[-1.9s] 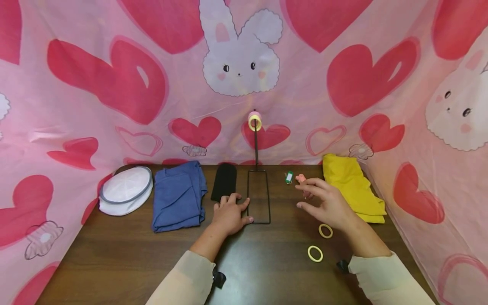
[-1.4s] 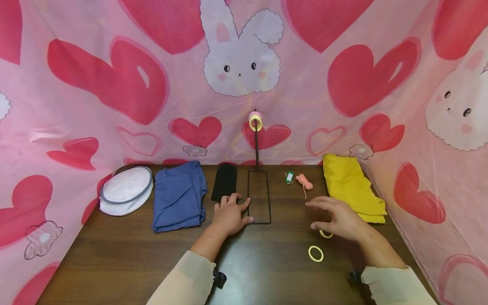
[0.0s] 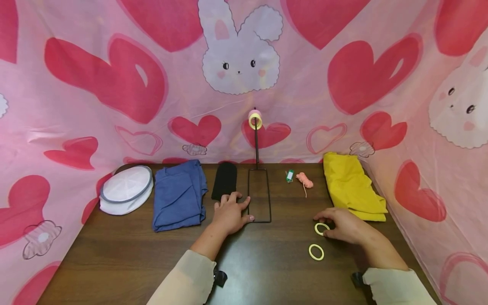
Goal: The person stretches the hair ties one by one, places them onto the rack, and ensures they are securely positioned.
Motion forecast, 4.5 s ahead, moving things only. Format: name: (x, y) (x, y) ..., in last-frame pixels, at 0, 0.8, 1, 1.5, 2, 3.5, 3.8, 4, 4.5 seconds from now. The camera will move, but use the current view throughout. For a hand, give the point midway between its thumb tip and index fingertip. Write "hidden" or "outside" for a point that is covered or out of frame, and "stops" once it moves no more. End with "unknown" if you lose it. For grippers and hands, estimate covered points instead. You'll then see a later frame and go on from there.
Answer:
yellow hair tie: (322, 229) (315, 226) (307, 219) (288, 202) (274, 187) (261, 146) (259, 135) (258, 131) (259, 125)
right hand: (320, 229) (315, 227) (308, 220) (289, 204) (276, 190) (262, 151) (259, 140) (258, 134) (258, 126)

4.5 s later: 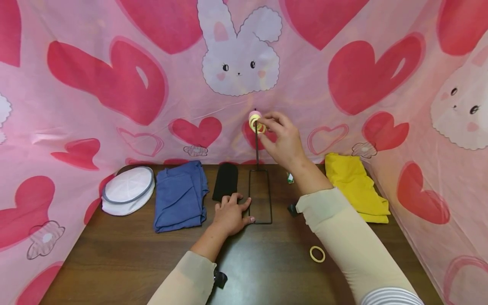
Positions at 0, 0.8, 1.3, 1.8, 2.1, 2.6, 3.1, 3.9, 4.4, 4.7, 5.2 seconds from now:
yellow hair tie: (317, 253) (317, 253) (317, 253) (317, 253) (317, 253) (317, 253) (313, 251) (293, 229) (279, 208) (273, 194) (267, 173)
right hand: (258, 127) (280, 164) (295, 195) (301, 221) (307, 235) (317, 257) (314, 255) (295, 233) (282, 211) (276, 198) (268, 176)

